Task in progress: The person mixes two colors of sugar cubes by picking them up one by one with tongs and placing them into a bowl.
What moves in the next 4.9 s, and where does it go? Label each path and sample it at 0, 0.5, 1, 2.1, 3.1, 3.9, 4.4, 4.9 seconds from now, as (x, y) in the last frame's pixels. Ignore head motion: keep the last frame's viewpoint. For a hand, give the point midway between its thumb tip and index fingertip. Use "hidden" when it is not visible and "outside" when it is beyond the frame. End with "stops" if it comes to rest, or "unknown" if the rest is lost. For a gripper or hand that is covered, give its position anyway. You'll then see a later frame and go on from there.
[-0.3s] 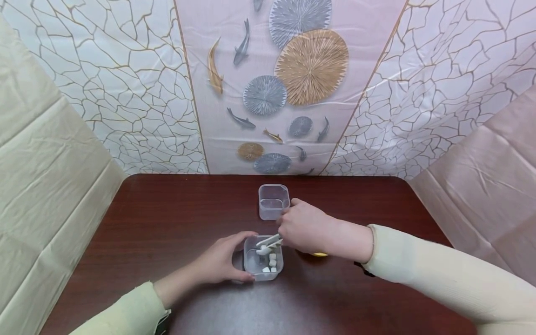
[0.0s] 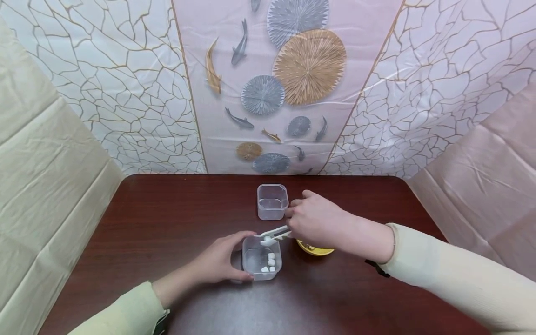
white tongs: (276, 234) (305, 222) (323, 223) (296, 230) (269, 257) (267, 255) (273, 241) (294, 232)
white sugar cube: (267, 239) (294, 226) (315, 226) hidden hidden hidden hidden hidden
white sugar cube: (265, 269) (265, 269) (265, 269) (265, 269) (265, 269) (261, 263) (262, 249) (282, 236)
right hand: (301, 229) (329, 220) (345, 222) (321, 229) (291, 249) (285, 243) (296, 236) (320, 228)

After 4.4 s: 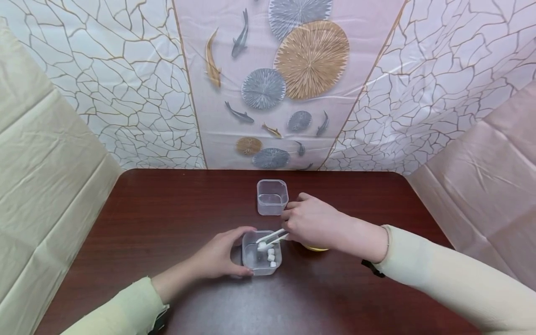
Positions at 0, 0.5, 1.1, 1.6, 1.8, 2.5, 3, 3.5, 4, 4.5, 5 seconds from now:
white tongs: (274, 237) (295, 229) (324, 222) (325, 226) (325, 225) (289, 235) (277, 241) (271, 244) (266, 252) (264, 248) (270, 252)
white sugar cube: (262, 246) (282, 232) (310, 227) (308, 225) (308, 225) hidden hidden hidden hidden hidden hidden
right hand: (296, 232) (321, 225) (345, 225) (347, 228) (347, 227) (315, 234) (302, 239) (289, 238) (283, 243) stops

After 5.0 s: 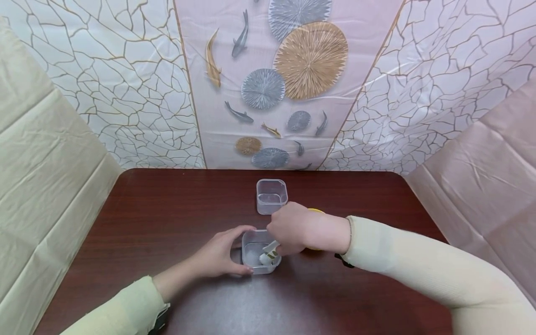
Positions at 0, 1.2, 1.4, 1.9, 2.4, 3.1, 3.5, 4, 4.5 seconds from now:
white tongs: (270, 250) (266, 244) (267, 244) (262, 244) (263, 239) (298, 227) (319, 219) (333, 226) (316, 225)
white sugar cube: hidden (259, 246) (258, 246) (254, 246) (253, 246) (281, 232) (302, 222) (307, 224) hidden
right hand: (287, 243) (282, 237) (282, 237) (277, 237) (286, 235) (323, 224) (343, 220) (358, 227) (340, 227)

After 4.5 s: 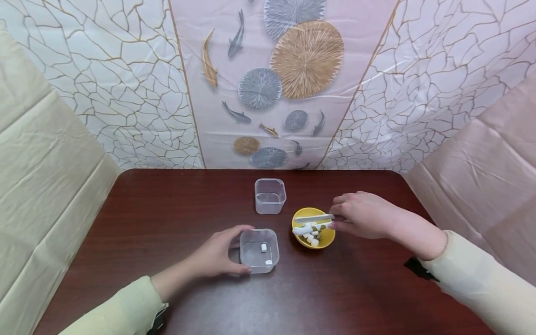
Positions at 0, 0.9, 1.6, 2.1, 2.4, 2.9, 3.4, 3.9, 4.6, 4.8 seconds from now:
white tongs: (313, 224) (271, 241) (263, 246) (262, 246) (260, 246) (264, 237) (284, 224) (316, 217) (332, 219) (329, 217)
white sugar cube: (264, 248) (264, 248) (264, 248) (263, 246) (256, 249) (255, 243) (270, 229) (301, 219) (320, 223) (324, 232)
right hand: (337, 226) (295, 236) (283, 230) (280, 233) (282, 234) (290, 227) (311, 220) (339, 215) (353, 221) (348, 219)

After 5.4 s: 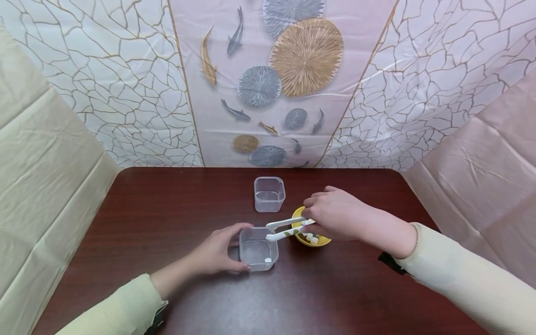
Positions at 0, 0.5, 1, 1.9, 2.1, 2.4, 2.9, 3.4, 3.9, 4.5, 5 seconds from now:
white tongs: (287, 228) (274, 239) (267, 247) (266, 245) (264, 243) (266, 244) (266, 247) (261, 240) (275, 224) (310, 216) (326, 221)
white sugar cube: (268, 260) (268, 260) hidden hidden hidden hidden hidden (258, 243) (267, 229) (298, 221) (315, 225)
right hand: (314, 228) (297, 229) (287, 226) (279, 226) (278, 223) (280, 224) (279, 230) (281, 225) (302, 215) (332, 211) (348, 218)

